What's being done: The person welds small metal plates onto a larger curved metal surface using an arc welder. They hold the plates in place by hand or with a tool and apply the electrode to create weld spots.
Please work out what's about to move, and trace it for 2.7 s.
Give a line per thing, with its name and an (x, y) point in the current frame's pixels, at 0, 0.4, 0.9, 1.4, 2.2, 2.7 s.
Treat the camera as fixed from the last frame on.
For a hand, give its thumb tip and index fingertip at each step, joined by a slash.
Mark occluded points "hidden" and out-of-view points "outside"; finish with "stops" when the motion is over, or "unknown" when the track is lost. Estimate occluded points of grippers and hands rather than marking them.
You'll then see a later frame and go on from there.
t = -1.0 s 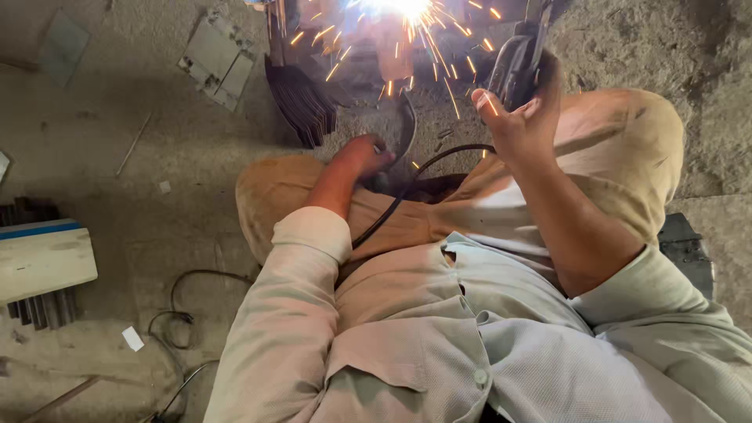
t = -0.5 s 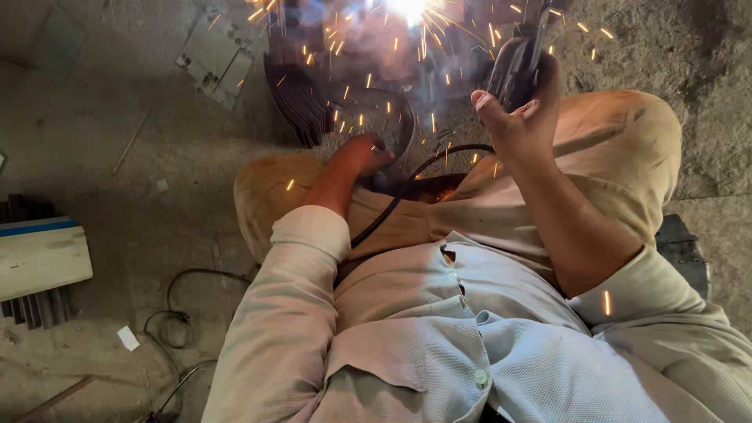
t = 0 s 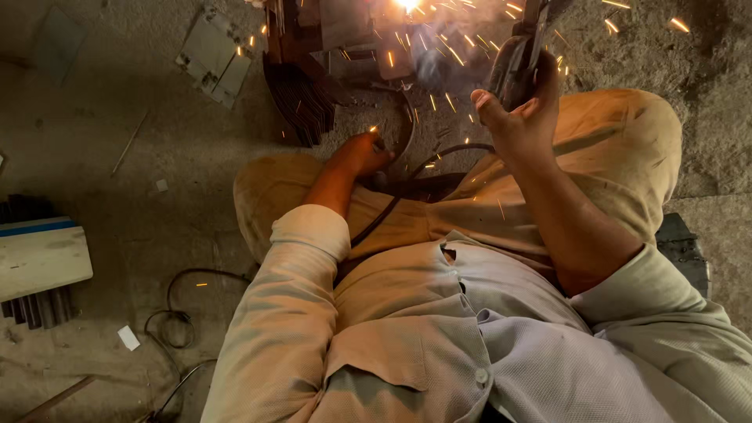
black welding electrode holder: (518, 65) (517, 64) (514, 64) (562, 66) (512, 45) (519, 43)
steel sheet with welded tab: (389, 16) (389, 16) (389, 16) (372, 17) (398, 25) (403, 26)
left hand: (391, 157)/(381, 146) (390, 156)/(381, 143) (392, 127)/(384, 128) (358, 77)/(384, 83) (308, 58)/(321, 74) (314, 83)/(317, 79)
right hand: (481, 96)/(516, 50) (478, 95)/(507, 58) (478, 94)/(518, 52) (571, 56)/(552, 63) (478, 78)/(535, 18) (486, 75)/(532, 17)

